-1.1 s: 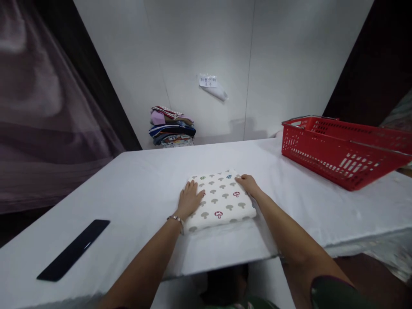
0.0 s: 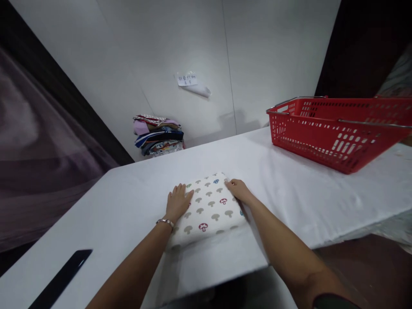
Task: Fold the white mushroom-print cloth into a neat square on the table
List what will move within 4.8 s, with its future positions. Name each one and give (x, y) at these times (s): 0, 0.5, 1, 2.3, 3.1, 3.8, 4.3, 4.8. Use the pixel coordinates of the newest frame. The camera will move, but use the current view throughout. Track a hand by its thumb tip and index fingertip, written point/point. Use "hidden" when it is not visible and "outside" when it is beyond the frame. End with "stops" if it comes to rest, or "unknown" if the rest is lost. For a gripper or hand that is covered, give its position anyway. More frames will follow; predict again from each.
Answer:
white mushroom-print cloth: (205, 207) (206, 206) (207, 206) (209, 205) (209, 205) (200, 191) (201, 201) (200, 203)
left hand: (191, 198)/(190, 190) (192, 195)/(189, 187) (193, 193)/(189, 185) (184, 192)/(180, 193) (182, 188)/(183, 190) (166, 178)/(169, 169) (175, 229)/(185, 218) (186, 231)/(189, 220)
right hand: (226, 183)/(229, 189) (227, 181)/(228, 185) (225, 190)/(230, 192) (220, 181)/(228, 176) (218, 178)/(223, 170) (217, 163)/(219, 144) (232, 214)/(226, 204) (226, 217)/(220, 211)

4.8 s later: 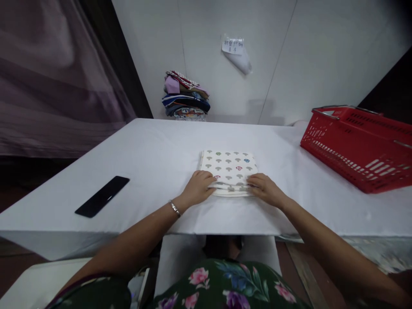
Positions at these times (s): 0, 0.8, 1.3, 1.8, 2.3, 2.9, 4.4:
left hand: (215, 188)/(218, 182) (220, 190)/(220, 182) (222, 186)/(219, 188) (218, 193)/(218, 191) (223, 186)/(220, 175) (220, 175)/(217, 165) (202, 180)/(203, 177)
right hand: (251, 189)/(246, 183) (247, 192)/(244, 187) (250, 190)/(246, 189) (250, 194)/(245, 193) (233, 199)/(230, 183) (235, 171)/(237, 162) (248, 187)/(244, 182)

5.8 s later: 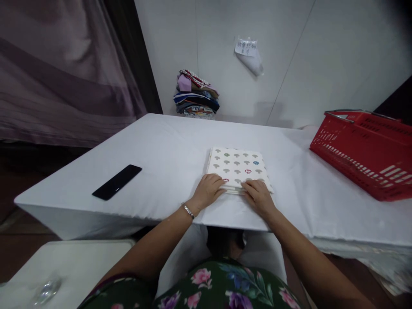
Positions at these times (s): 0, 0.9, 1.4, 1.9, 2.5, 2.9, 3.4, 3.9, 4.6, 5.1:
left hand: (226, 189)/(226, 184) (206, 186)/(215, 180) (206, 182)/(210, 175) (211, 180)/(206, 186) (212, 180)/(208, 180) (208, 182)/(206, 176) (205, 175)/(206, 175) (209, 177)/(205, 174) stops
right hand: (244, 191)/(240, 185) (238, 191)/(232, 183) (225, 188)/(221, 180) (221, 179)/(218, 176) (222, 181)/(218, 174) (219, 185)/(214, 180) (219, 185)/(212, 182) (242, 194)/(236, 185) (269, 193)/(268, 187) (268, 191)/(267, 187)

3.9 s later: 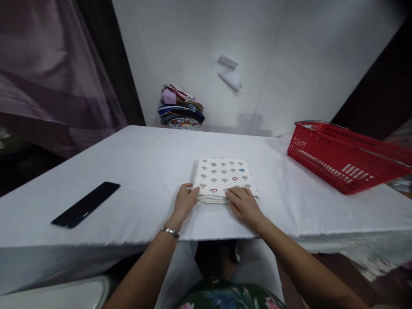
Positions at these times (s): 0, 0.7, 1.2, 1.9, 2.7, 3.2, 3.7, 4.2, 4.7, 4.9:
left hand: (198, 188)/(193, 185) (199, 187)/(193, 186) (196, 189)/(192, 185) (196, 189)/(192, 186) (196, 193)/(194, 188) (197, 192)/(195, 189) (201, 165)/(199, 169) (198, 168)/(197, 171) (199, 160)/(198, 164) (199, 159)/(198, 165)
right hand: (232, 202)/(225, 193) (258, 199)/(256, 193) (256, 197)/(255, 193) (250, 191)/(255, 197) (248, 183)/(248, 170) (232, 189)/(232, 179) (216, 172)/(217, 164) stops

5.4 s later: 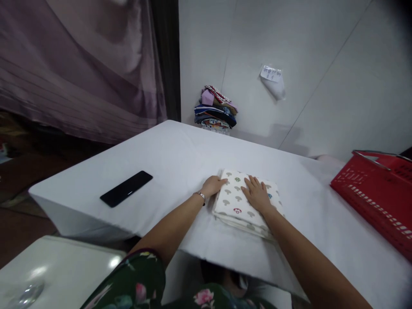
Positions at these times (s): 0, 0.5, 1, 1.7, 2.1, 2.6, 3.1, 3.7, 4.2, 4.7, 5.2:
white mushroom-print cloth: (247, 200) (247, 198) (247, 198) (245, 199) (249, 199) (260, 203) (259, 203) (260, 203) (259, 203) (261, 202) (253, 194)
left hand: (227, 180)/(222, 188) (225, 189)/(219, 193) (239, 191)/(236, 181) (228, 179)/(221, 175) (230, 181)/(222, 175) (230, 175)/(227, 171) (231, 174)/(236, 174) (232, 173)/(238, 171) (236, 186)/(236, 179) (240, 188)/(231, 188) (236, 182)/(224, 172)

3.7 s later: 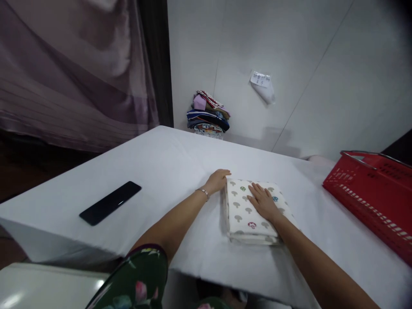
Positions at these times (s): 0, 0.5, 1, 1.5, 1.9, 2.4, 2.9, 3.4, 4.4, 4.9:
white mushroom-print cloth: (256, 209) (255, 208) (256, 207) (248, 200) (248, 202) (252, 204) (251, 205) (252, 205) (245, 204) (246, 204)
left hand: (226, 179)/(233, 176) (230, 192)/(231, 185) (235, 195)/(226, 194) (231, 188)/(218, 178) (230, 200)/(215, 186) (237, 223)/(239, 215) (239, 226)/(237, 227) (245, 215)/(246, 210) (236, 191)/(229, 180) (230, 188)/(224, 188)
right hand: (249, 197)/(248, 187) (264, 192)/(264, 185) (279, 202)/(283, 203) (275, 204)/(281, 198) (288, 216)/(287, 212) (283, 238)/(276, 230) (278, 241)/(269, 237) (272, 230)/(265, 220) (257, 194)/(259, 186) (276, 205)/(277, 204)

